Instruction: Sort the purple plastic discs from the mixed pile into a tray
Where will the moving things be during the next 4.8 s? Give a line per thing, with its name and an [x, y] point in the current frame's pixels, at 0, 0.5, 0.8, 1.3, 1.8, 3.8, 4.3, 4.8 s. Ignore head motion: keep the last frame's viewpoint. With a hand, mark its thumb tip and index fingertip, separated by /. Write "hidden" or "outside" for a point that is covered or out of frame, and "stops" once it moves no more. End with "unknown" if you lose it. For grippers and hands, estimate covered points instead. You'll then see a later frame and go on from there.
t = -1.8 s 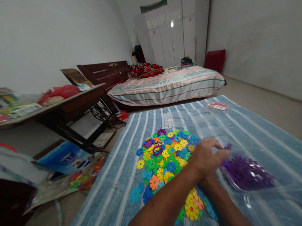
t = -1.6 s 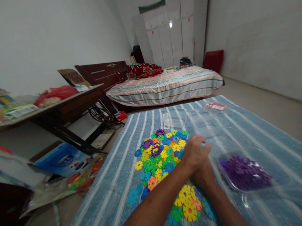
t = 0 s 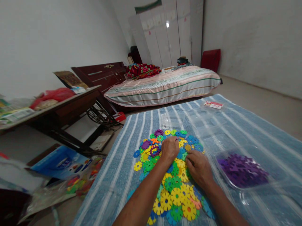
purple plastic disc: [154, 151] [154, 151] [157, 150] [160, 148] hidden hidden hidden hidden
left hand: [177, 140]/[179, 143] [206, 153]/[208, 151] [163, 152]/[163, 151] [161, 153]/[161, 155] [198, 147]/[194, 142] [233, 163]/[229, 156] [248, 180]/[240, 171] [202, 151]/[202, 150]

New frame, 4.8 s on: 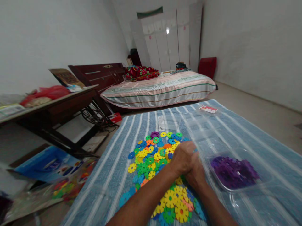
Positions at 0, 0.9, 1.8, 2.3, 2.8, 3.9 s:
left hand: [197, 153]/[196, 152] [157, 141]/[156, 137] [162, 136]/[162, 138] [244, 175]/[240, 164] [202, 152]/[200, 145] [167, 137]/[165, 139]

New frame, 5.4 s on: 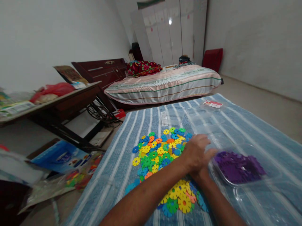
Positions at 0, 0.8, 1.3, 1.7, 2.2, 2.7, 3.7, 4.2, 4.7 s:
pile of mixed-color plastic discs: [166, 165] [167, 170] [167, 172] [168, 174] [169, 175] [170, 177] [165, 170] [166, 169] [167, 168]
left hand: [217, 153]/[212, 148] [154, 150]/[151, 150] [165, 161]/[164, 155] [169, 171]/[167, 163] [184, 187]/[175, 167] [189, 220]/[184, 189] [190, 173]/[187, 158] [167, 161]/[168, 158] [170, 156]/[172, 153]
right hand: [187, 153]/[184, 154] [185, 156]/[184, 159] [185, 157]/[184, 160] [185, 158]/[184, 160] [185, 159]/[184, 160] [186, 159]/[185, 160] [189, 154]/[185, 153] [191, 152]/[187, 152] [194, 150]/[190, 148]

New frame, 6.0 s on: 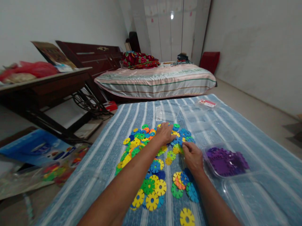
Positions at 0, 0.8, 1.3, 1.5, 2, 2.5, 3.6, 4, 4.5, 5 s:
left hand: [175, 136]/[172, 129] [145, 163]/[148, 158] [135, 162]/[129, 156] [144, 160]/[138, 152] [138, 157]/[136, 151] [134, 154]/[134, 152] [137, 156]/[138, 154] stops
right hand: [184, 146]/[181, 145] [184, 146]/[181, 145] [180, 150]/[178, 150] [178, 151]/[177, 151] [178, 150]/[176, 152] [175, 150]/[173, 154] [227, 166]/[225, 162] [236, 164]/[236, 165] [236, 162]/[235, 167] [228, 162]/[227, 163]

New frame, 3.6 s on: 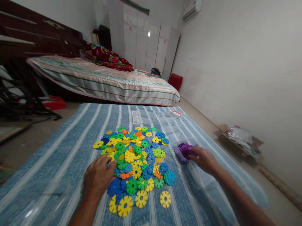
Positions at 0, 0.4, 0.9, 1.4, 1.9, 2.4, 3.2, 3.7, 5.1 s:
right hand: [191, 155]/[189, 154] [195, 153]/[195, 155] [195, 152]/[195, 156] [191, 153]/[190, 154] [188, 154]/[190, 156] [189, 151]/[189, 154] [187, 149]/[186, 148] [188, 148]/[186, 149] [185, 156]/[185, 156]

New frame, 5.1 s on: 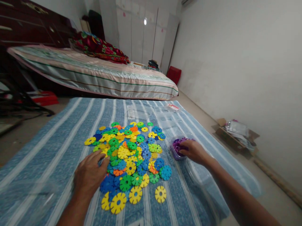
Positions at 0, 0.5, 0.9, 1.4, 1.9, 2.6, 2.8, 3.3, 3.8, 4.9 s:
clear plastic tray: [181, 148] [181, 148] [181, 148] [181, 148] [181, 148] [181, 148] [181, 148] [181, 148] [187, 145] [192, 143]
right hand: [181, 151]/[181, 152] [193, 151]/[191, 154] [191, 150]/[191, 153] [197, 140]/[196, 141] [197, 141]/[195, 142] [196, 150]/[193, 151] [196, 151]/[193, 152] [192, 157]/[191, 157] [193, 152]/[191, 155] [199, 150]/[195, 150]

